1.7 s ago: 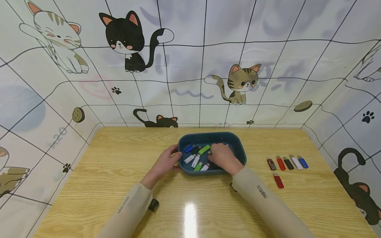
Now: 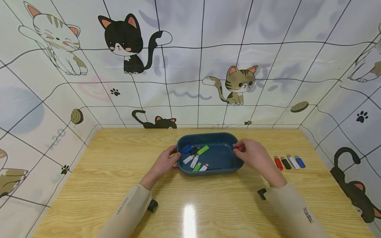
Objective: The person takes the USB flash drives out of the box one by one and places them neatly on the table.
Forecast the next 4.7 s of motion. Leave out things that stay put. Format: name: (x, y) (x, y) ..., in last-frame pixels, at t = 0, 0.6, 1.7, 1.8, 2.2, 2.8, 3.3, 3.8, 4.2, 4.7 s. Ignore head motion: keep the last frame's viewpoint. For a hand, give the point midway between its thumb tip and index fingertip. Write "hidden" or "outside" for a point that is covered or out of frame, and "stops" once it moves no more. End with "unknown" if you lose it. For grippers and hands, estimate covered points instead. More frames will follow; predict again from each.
bright red USB flash drive: (236, 147) (261, 151) (284, 169) (285, 172) (288, 179) stops
right hand: (238, 150) (260, 154) (287, 168) (288, 170) (288, 176) (286, 178) (286, 178) (286, 170) (272, 159) (241, 155)

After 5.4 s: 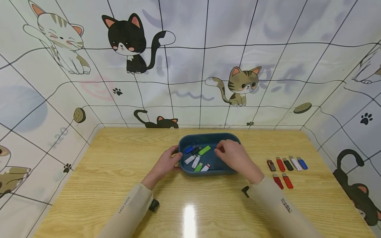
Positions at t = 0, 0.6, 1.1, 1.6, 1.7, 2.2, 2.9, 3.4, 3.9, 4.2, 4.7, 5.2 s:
long green USB flash drive: (204, 150) (204, 150) (203, 151) (206, 152) (206, 152) (209, 152) (208, 152) (212, 149) (219, 147) (227, 146) (240, 146) (258, 147)
right hand: (219, 152) (209, 151) (207, 151) (207, 155) (207, 155) (211, 158) (213, 158) (217, 154) (222, 150) (230, 149) (244, 149) (261, 150)

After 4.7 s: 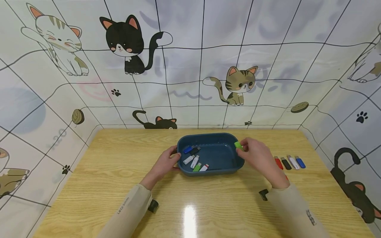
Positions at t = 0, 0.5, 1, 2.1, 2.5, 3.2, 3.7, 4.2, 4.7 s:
long green USB flash drive: (238, 145) (256, 146) (273, 151) (294, 162) (296, 168) (294, 176) stops
right hand: (242, 149) (259, 149) (277, 154) (300, 165) (302, 170) (298, 179) stops

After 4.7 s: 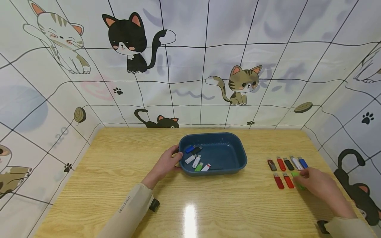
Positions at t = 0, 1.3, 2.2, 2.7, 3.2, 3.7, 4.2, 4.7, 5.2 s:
white USB flash drive with red tip: (206, 167) (206, 167) (206, 167) (206, 167) (205, 167) (208, 160) (207, 161) (209, 156) (209, 156)
right hand: (301, 178) (237, 157) (212, 161) (206, 166) (207, 167) (211, 157) (211, 162) (211, 159) (214, 159)

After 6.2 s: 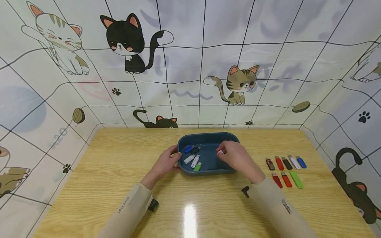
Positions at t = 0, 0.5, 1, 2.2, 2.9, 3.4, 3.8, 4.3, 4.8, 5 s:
white USB flash drive with red tip: (220, 152) (233, 152) (251, 153) (298, 165) (304, 177) stops
right hand: (221, 154) (234, 154) (253, 156) (300, 167) (308, 175) (306, 179) (306, 179) (309, 173) (284, 156) (265, 153)

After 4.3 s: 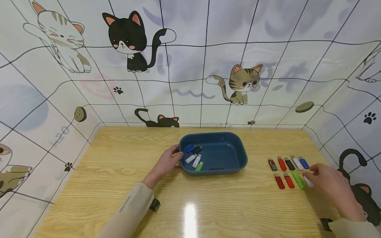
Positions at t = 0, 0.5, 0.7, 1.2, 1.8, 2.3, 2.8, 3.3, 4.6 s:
black USB flash drive: (217, 169) (217, 169) (217, 169) (217, 169) (217, 169) (217, 168) (217, 167) (218, 167) (221, 152)
right hand: (312, 174) (287, 157) (268, 153) (229, 156) (211, 161) (211, 167) (213, 164) (219, 166) (224, 154)

